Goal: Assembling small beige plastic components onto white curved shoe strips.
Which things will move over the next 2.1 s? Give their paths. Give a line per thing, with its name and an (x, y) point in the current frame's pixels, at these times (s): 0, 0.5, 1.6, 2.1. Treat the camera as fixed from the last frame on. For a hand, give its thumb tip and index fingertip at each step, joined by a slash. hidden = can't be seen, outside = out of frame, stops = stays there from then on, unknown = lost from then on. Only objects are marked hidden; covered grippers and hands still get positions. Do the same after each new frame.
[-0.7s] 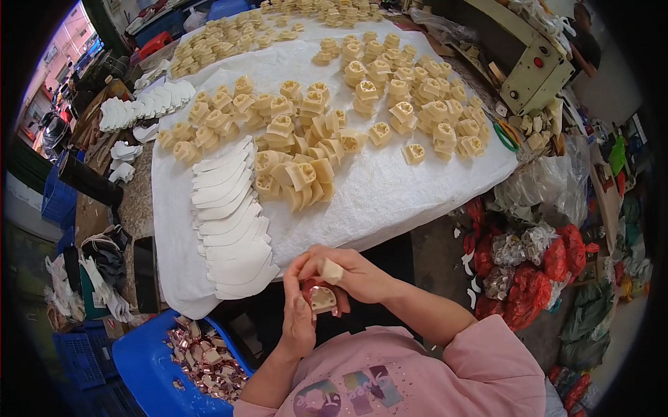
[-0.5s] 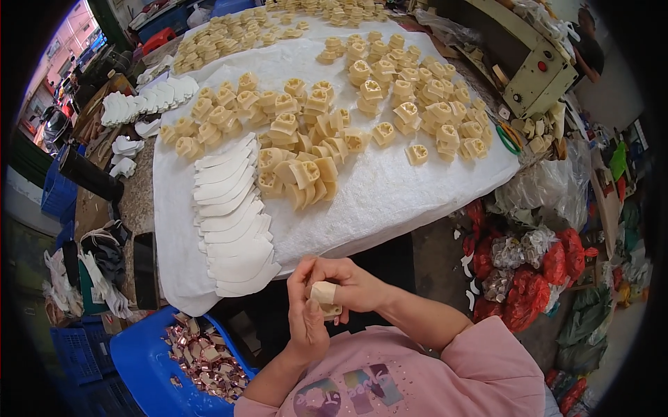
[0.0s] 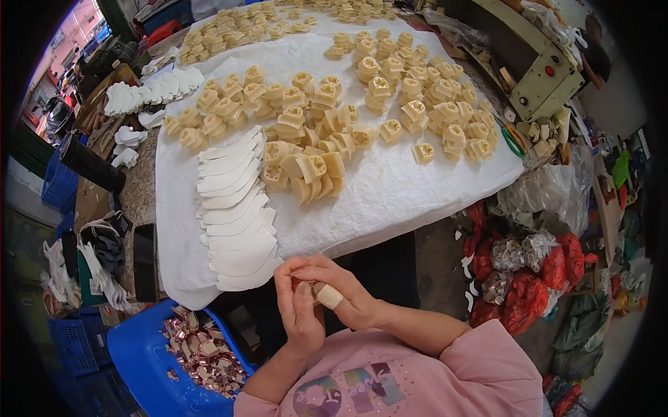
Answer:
beige shoe heel with metallic pink wrap: (312, 293) (313, 275) (326, 283) (331, 271)
left hand: (300, 282)/(296, 255) (343, 296)/(298, 249) (341, 284)/(318, 268) (343, 271)/(317, 263)
right hand: (317, 293)/(294, 271) (318, 286)/(321, 264) (331, 258)/(322, 262) (345, 255)/(328, 252)

